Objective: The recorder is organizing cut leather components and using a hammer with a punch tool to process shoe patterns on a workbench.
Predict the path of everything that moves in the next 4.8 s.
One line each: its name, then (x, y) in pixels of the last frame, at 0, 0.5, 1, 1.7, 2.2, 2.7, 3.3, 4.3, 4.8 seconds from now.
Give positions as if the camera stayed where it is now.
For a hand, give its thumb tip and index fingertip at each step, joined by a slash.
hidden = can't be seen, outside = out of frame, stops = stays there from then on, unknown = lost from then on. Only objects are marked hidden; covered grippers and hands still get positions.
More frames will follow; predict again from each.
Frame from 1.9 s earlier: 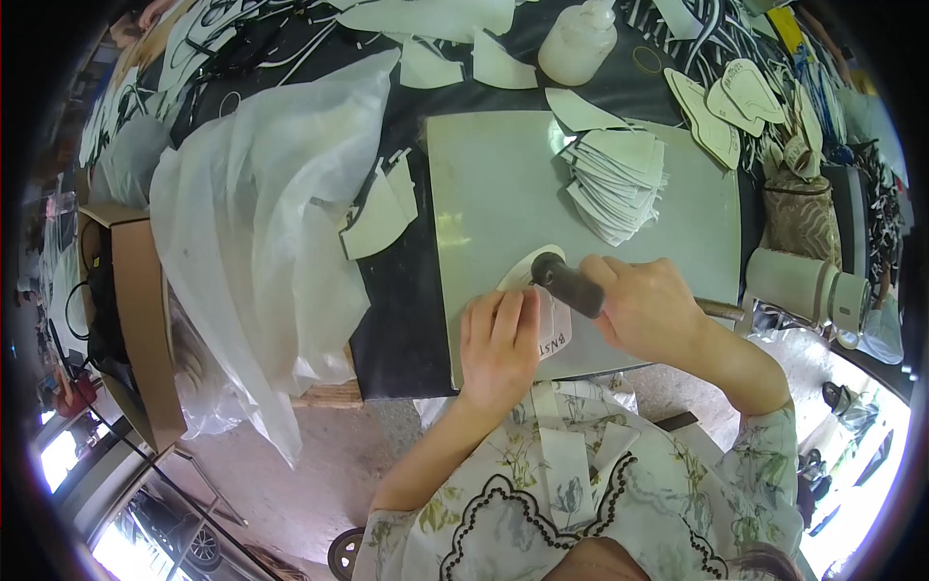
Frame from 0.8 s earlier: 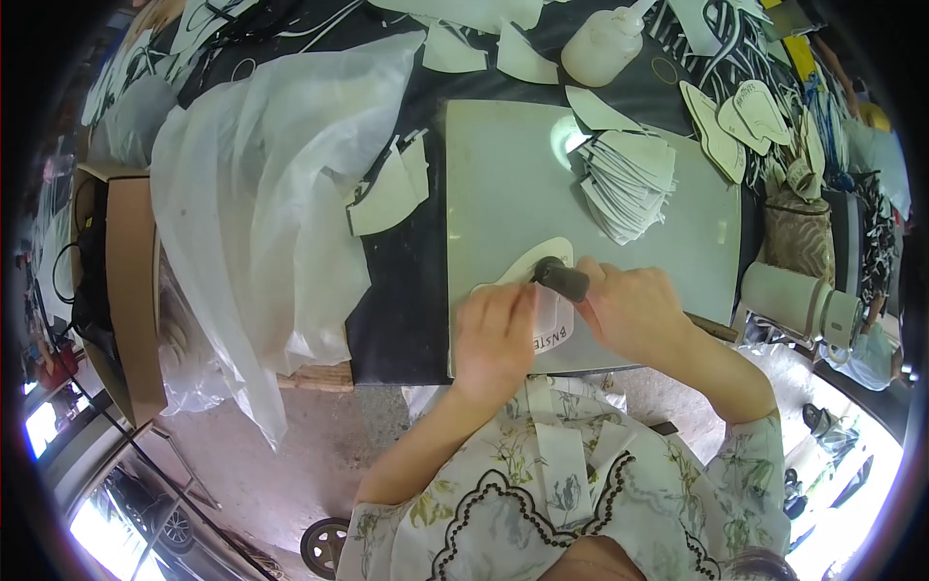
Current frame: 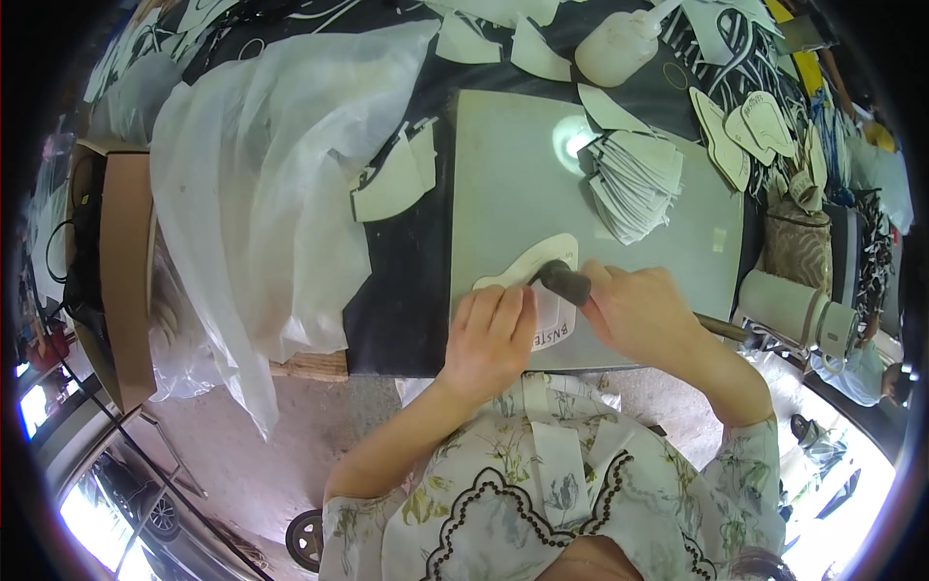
dark metal hammer with wooden handle: (598, 293) (600, 290) (592, 299) (579, 300) (577, 303) (565, 312) (570, 311) (593, 295) (608, 269)
pale leather piece with black edge: (547, 306) (542, 307) (541, 313) (534, 322) (530, 321) (519, 323) (516, 318) (518, 312) (533, 279)
left hand: (523, 320)/(527, 289) (512, 316)/(518, 289) (515, 321)/(519, 295) (502, 319)/(506, 303) (505, 317)/(490, 313) (512, 326)/(473, 307) (500, 324)/(462, 289) (505, 323)/(461, 277) (558, 299)/(513, 308)
right hand: (581, 294)/(596, 283) (575, 295)/(599, 285) (565, 301)/(587, 290) (552, 310)/(578, 295) (568, 321)/(576, 300) (539, 328)/(563, 306) (531, 323)/(550, 305) (577, 295)/(596, 285) (603, 244)/(586, 274)

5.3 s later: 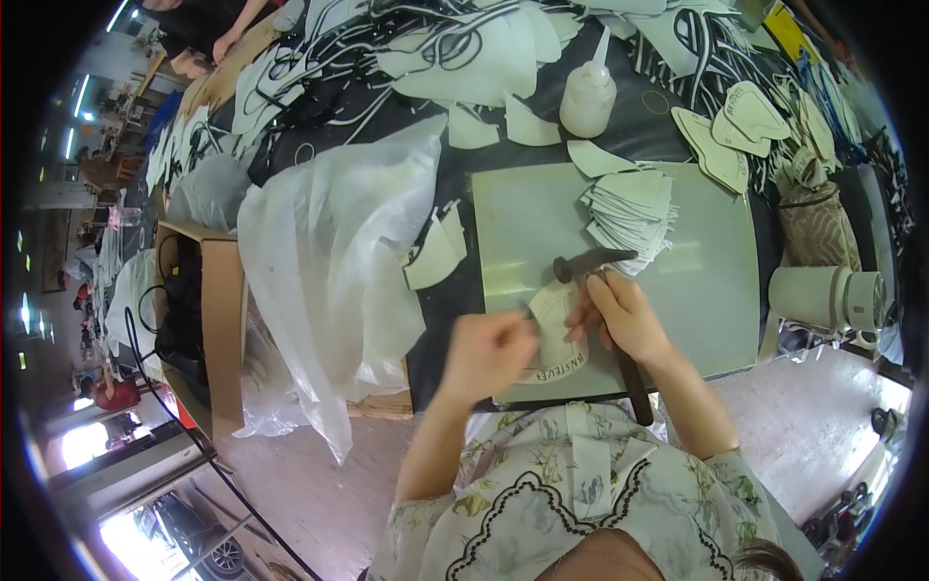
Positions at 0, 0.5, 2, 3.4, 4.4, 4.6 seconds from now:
dark metal hammer with wooden handle: (605, 293) (645, 299) (622, 309) (608, 303) (618, 313) (617, 313)
pale leather piece with black edge: (531, 331) (456, 221) (435, 263) stops
left hand: (528, 326)/(517, 349) (460, 215)/(446, 236) (545, 339)/(531, 330) (523, 351)/(511, 348) (550, 332)/(545, 304) (548, 329)/(551, 307)
right hand: (591, 275)/(583, 297) (632, 299)/(623, 311) (594, 314)/(610, 316) (590, 313)/(605, 306) (596, 322)/(617, 307) (595, 322)/(616, 307)

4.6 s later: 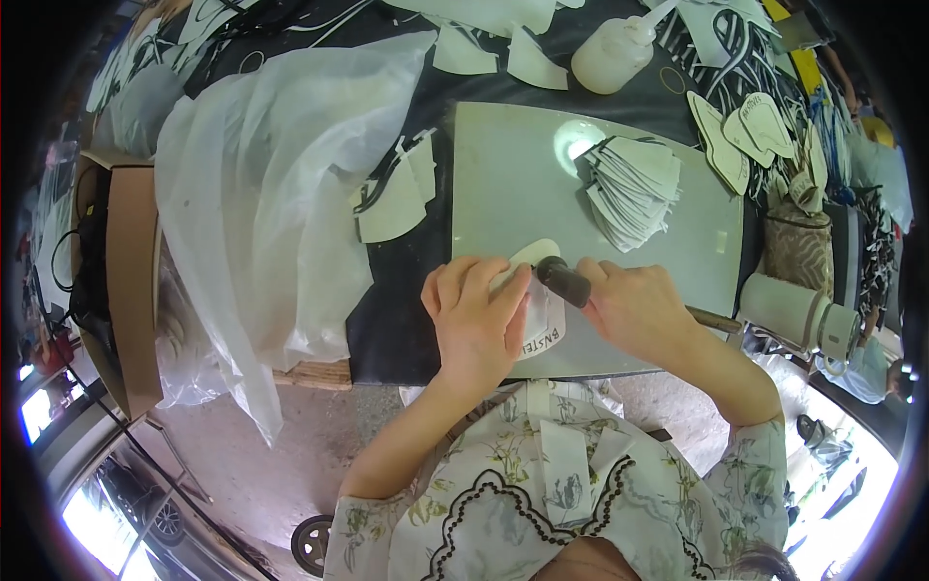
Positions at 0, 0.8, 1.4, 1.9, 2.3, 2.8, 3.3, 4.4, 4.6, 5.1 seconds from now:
dark metal hammer with wooden handle: (599, 290) (594, 285) (592, 285) (596, 285) (594, 289) (593, 294) (593, 300) (590, 294) (587, 296) (580, 303)
left hand: (518, 299)/(527, 274) (523, 302)/(531, 284) (521, 312)/(527, 285) (522, 314)/(529, 289) (520, 308)/(521, 291) (517, 305)/(523, 290) (511, 313)/(514, 298) (510, 326)/(513, 298) (506, 325)/(513, 304) (505, 335)/(508, 305)
right hand: (573, 297)/(598, 284) (566, 292)/(595, 275) (565, 293)/(593, 277) (564, 291)/(596, 278) (564, 292)/(594, 281) (563, 299)/(586, 285) (560, 301)/(584, 288) (553, 297)/(579, 285) (558, 301)/(584, 292) (549, 305)/(574, 289)

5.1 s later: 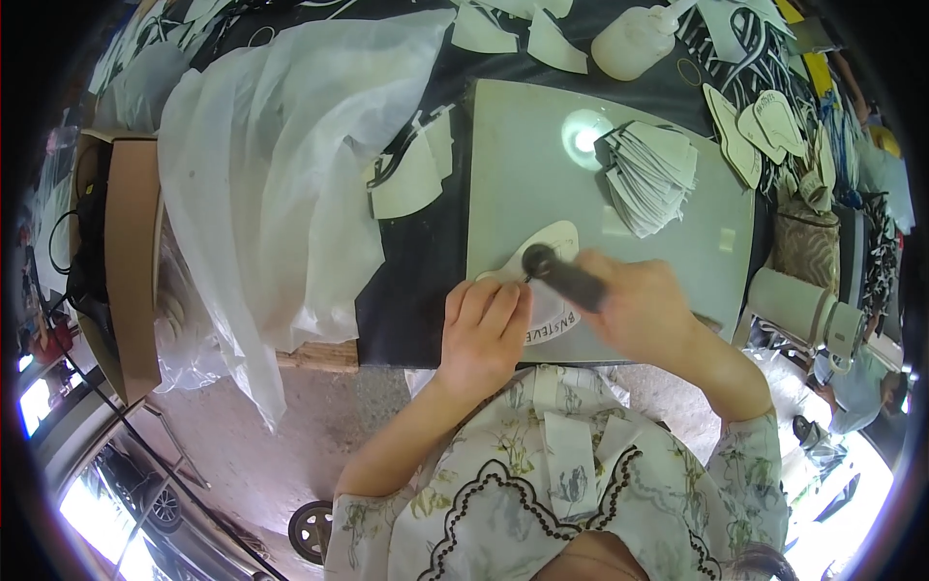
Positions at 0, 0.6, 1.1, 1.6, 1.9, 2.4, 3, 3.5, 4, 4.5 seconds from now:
dark metal hammer with wooden handle: (598, 289) (601, 298) (585, 302) (575, 308) (566, 312) (560, 306) (609, 275) (619, 262) (608, 253) (600, 255)
pale leather piece with black edge: (543, 302) (541, 307) (537, 315) (530, 316) (528, 317) (526, 317) (536, 300) (555, 277) (551, 262) (468, 265)
left hand: (520, 320)/(524, 289) (513, 319)/(516, 293) (510, 322)/(515, 300) (502, 326)/(506, 315) (500, 328)/(499, 324) (497, 325)/(493, 324) (488, 318)/(493, 302) (556, 294)/(529, 303) (552, 286)/(534, 295) (397, 239)/(397, 246)
right hand: (568, 290)/(592, 275) (575, 305)/(601, 294) (568, 312)/(581, 294) (549, 327)/(576, 302) (539, 328)/(566, 304) (536, 315)/(558, 296) (580, 281)/(603, 270) (615, 241)/(602, 270) (603, 235)/(589, 269) (586, 242)/(569, 253)

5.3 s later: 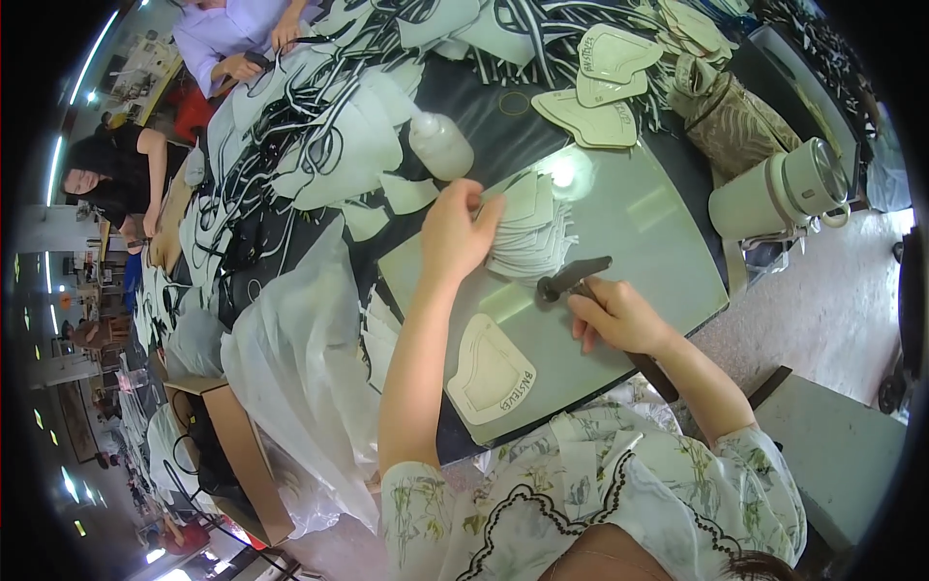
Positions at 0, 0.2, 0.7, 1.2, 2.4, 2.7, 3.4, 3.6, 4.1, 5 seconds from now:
dark metal hammer with wooden handle: (592, 296) (590, 299) (591, 301) (548, 327) (535, 332) (532, 335) (533, 339) (534, 338) (538, 335) (543, 329)
pale leather piece with black edge: (515, 199) (522, 201) (496, 205) (494, 367) (490, 370) (488, 373) (489, 374) (487, 376) (490, 379) (504, 366)
left hand: (497, 199)/(480, 194) (519, 211)/(502, 203) (507, 228)/(478, 220) (507, 382)/(476, 360) (484, 387)/(455, 370) (479, 387)/(455, 373) (482, 387)/(460, 383) (498, 390)/(462, 382) (483, 401)/(454, 375) (491, 350)/(481, 342)
right hand: (572, 300)/(573, 312) (571, 305)/(572, 316) (567, 306)/(570, 316) (525, 328)/(525, 341) (512, 346)/(508, 340) (512, 346)/(516, 345) (515, 352)/(520, 352) (516, 351)/(519, 350) (519, 339)/(522, 345) (525, 343)/(546, 323)

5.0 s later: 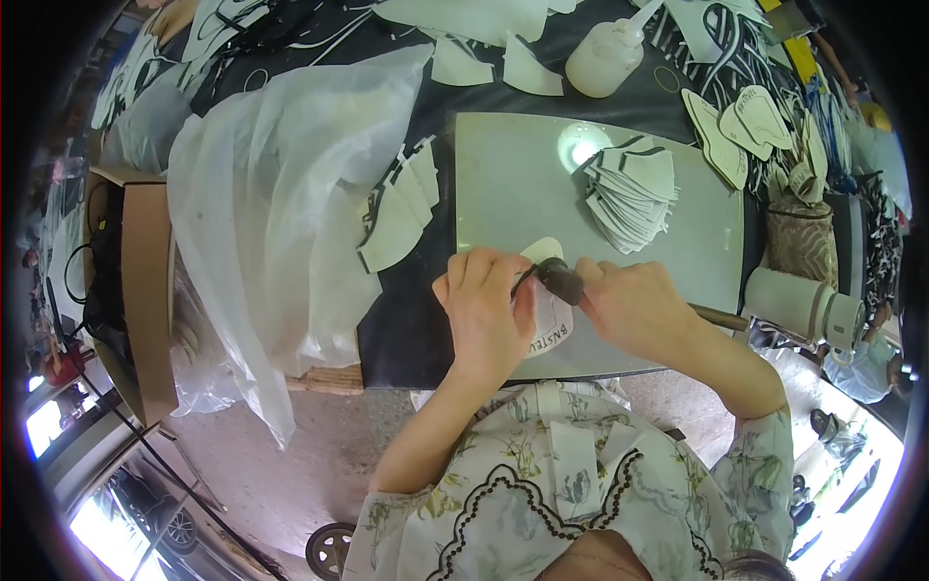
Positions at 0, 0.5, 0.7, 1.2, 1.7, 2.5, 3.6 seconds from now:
left hand: (525, 281)/(524, 267) (522, 290)/(528, 277) (520, 291)/(528, 272) (530, 299)/(537, 280) (524, 311)/(526, 290) (522, 312)/(529, 293) (519, 320)/(523, 302)

